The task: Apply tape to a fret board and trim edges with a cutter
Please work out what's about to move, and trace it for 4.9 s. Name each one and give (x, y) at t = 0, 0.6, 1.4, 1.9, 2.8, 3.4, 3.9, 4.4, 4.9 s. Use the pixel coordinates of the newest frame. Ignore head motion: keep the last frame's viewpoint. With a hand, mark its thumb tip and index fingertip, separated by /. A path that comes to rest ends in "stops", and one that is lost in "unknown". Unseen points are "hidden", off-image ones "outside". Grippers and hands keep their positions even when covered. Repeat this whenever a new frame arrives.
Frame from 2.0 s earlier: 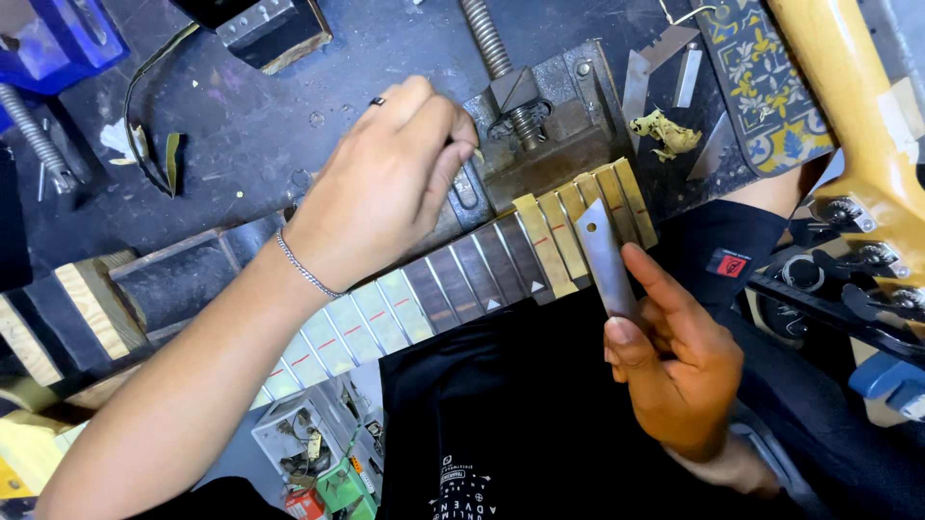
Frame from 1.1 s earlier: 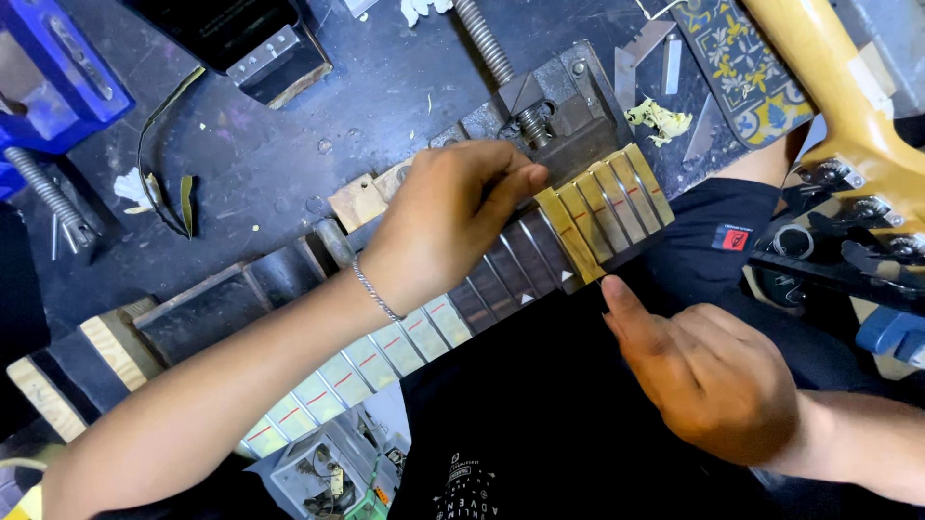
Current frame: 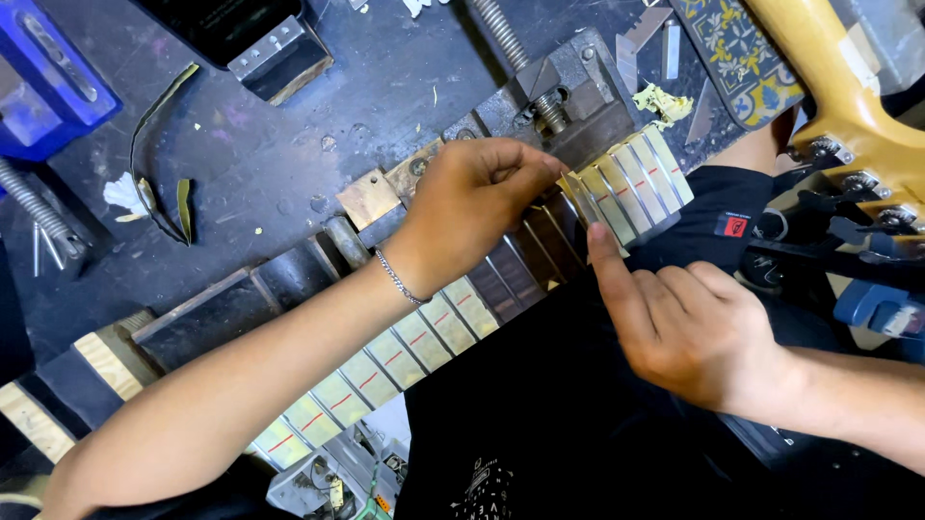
steel cutter blade: (582, 209) (582, 209) (578, 207) (579, 207) (580, 207) (598, 229) (611, 252) (626, 270) (630, 277)
left hand: (555, 162)/(563, 187) (561, 182)/(568, 185) (560, 182)/(566, 185) (559, 184)/(566, 187) (561, 183)/(567, 186) stops
right hand: (609, 267)/(598, 225) (621, 272)/(589, 229) (616, 274)/(587, 225) (619, 275)/(585, 228) (623, 274)/(589, 225) (637, 297)/(607, 249) (644, 326)/(626, 279) (661, 339)/(642, 296) (661, 338)/(649, 303)

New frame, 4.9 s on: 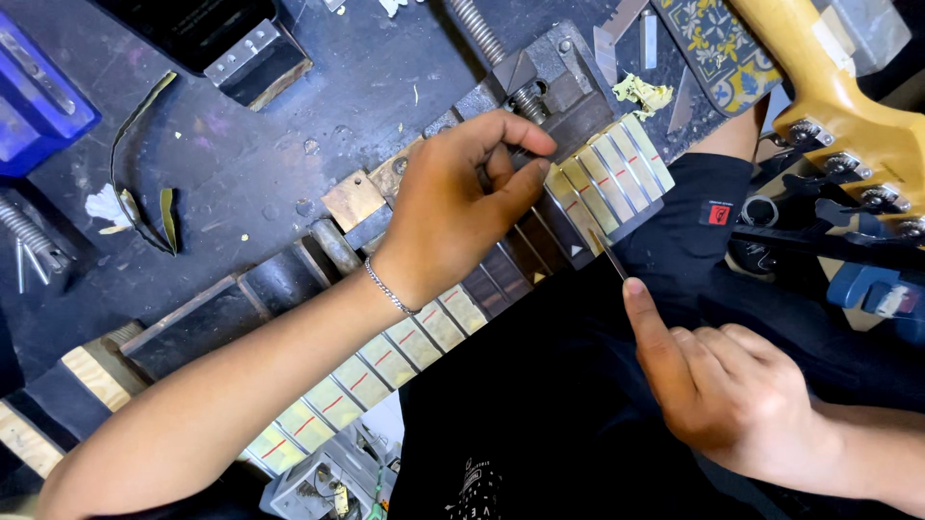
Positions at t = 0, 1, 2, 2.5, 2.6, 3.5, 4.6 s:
steel cutter blade: (613, 260) (729, 247) (745, 191) (726, 113) (725, 107) (710, 78) (724, 101)
thin curled tape sliver: hidden hidden (507, 25) (510, 114) (525, 145) hidden hidden
left hand: (542, 162)/(547, 158) (624, 214)/(640, 209) outside/(466, 2) (561, 106)/(520, 124) (573, 141)/(523, 152) (560, 175)/(550, 183) (366, 208)/(391, 206)
right hand: (646, 319)/(632, 285) (741, 288)/(740, 259) (746, 217)/(759, 183) (723, 142)/(732, 109) (724, 137)/(733, 104) (709, 114)/(733, 63) (597, 243)/(597, 149)

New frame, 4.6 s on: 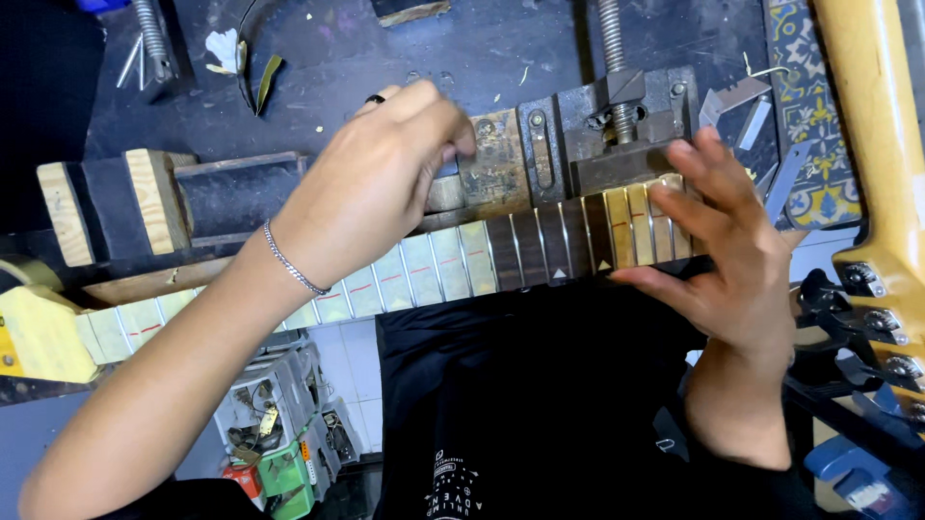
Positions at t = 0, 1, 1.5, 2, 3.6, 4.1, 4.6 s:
left hand: (438, 145)/(460, 153) (394, 179)/(449, 181) (459, 229)/(482, 219) (481, 236)/(495, 210) (457, 190)/(474, 190) (464, 221)/(492, 212) (471, 202)/(475, 205)
right hand: (618, 276)/(659, 187) (623, 275)/(824, 168) (619, 271)/(805, 170) (626, 275)/(801, 175) unknown

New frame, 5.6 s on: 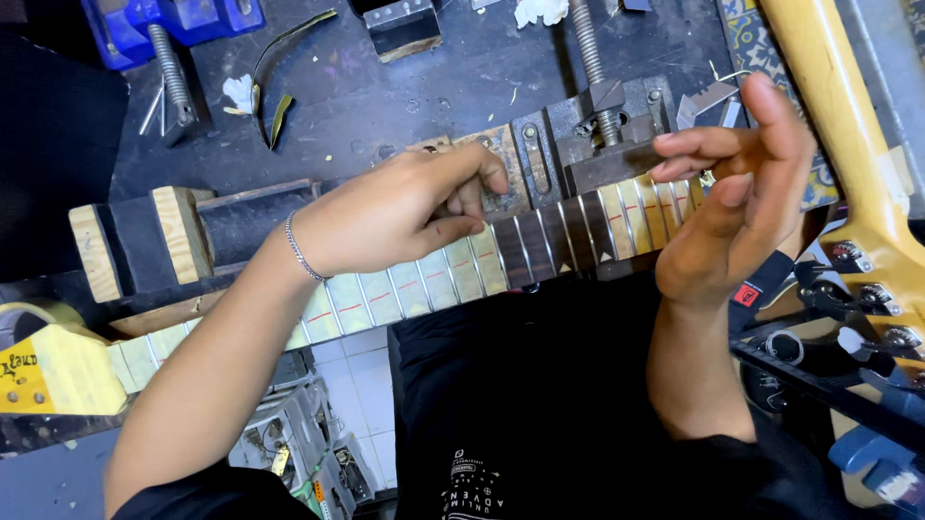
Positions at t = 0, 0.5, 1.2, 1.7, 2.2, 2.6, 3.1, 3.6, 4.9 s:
masking tape strip with red mark: (488, 261) (488, 261) (486, 263) (488, 269) (494, 311) (505, 321) (507, 323) (514, 327) (599, 256)
left hand: (476, 226)/(496, 196) (470, 234)/(458, 211) (446, 254)/(440, 246) (450, 271)/(451, 299) (487, 346)/(487, 364) (514, 354)/(502, 380) (520, 365)/(509, 386) (529, 370)/(515, 379) (599, 221)/(598, 214)
right hand: (742, 189)/(759, 90) (748, 189)/(756, 100) (741, 187)/(724, 112) (583, 262)/(578, 227) (507, 297)/(496, 279) (519, 303)/(496, 298) (527, 317)/(499, 307) (529, 325)/(507, 313) (603, 291)/(632, 275)

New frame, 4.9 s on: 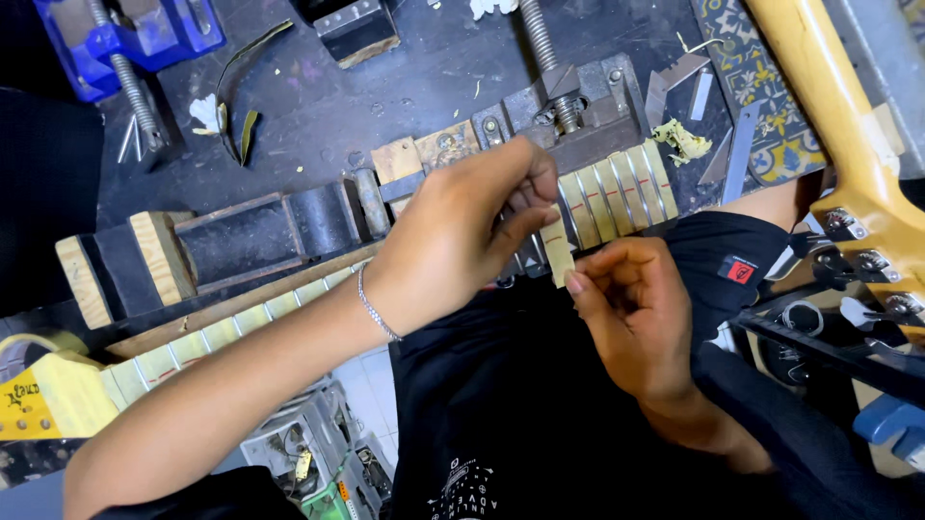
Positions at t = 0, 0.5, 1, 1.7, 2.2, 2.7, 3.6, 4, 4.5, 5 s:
masking tape strip with red mark: (556, 248) (566, 229) (566, 226) stops
left hand: (547, 214)/(540, 208) (550, 190)/(546, 168) (560, 189)/(539, 163) (558, 182)/(532, 163) (554, 175)/(521, 158) (551, 172)/(513, 161) (552, 177)/(534, 162) (551, 175)/(522, 163) (551, 176)/(525, 164) (551, 178)/(535, 165)
right hand: (571, 282)/(599, 263) (579, 262)/(613, 248) (577, 265)/(617, 252) (573, 265)/(617, 247) (574, 262)/(617, 247) (575, 264)/(618, 256) stops

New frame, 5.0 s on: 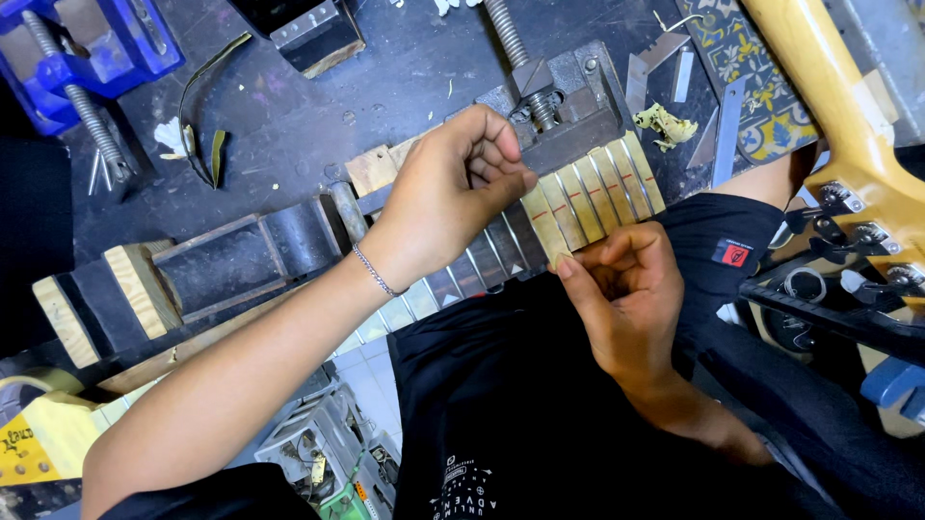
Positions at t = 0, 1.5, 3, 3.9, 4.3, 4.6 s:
left hand: (533, 177)/(514, 167) (549, 234)/(522, 127) (522, 191)/(541, 136) (551, 242)/(533, 112) (557, 241)/(539, 110) (561, 237)/(544, 107)
right hand: (562, 263)/(605, 258) (562, 264)/(602, 257) (583, 265)/(605, 259) (577, 265)/(607, 257) (565, 261)/(606, 262) (565, 263)/(607, 267)

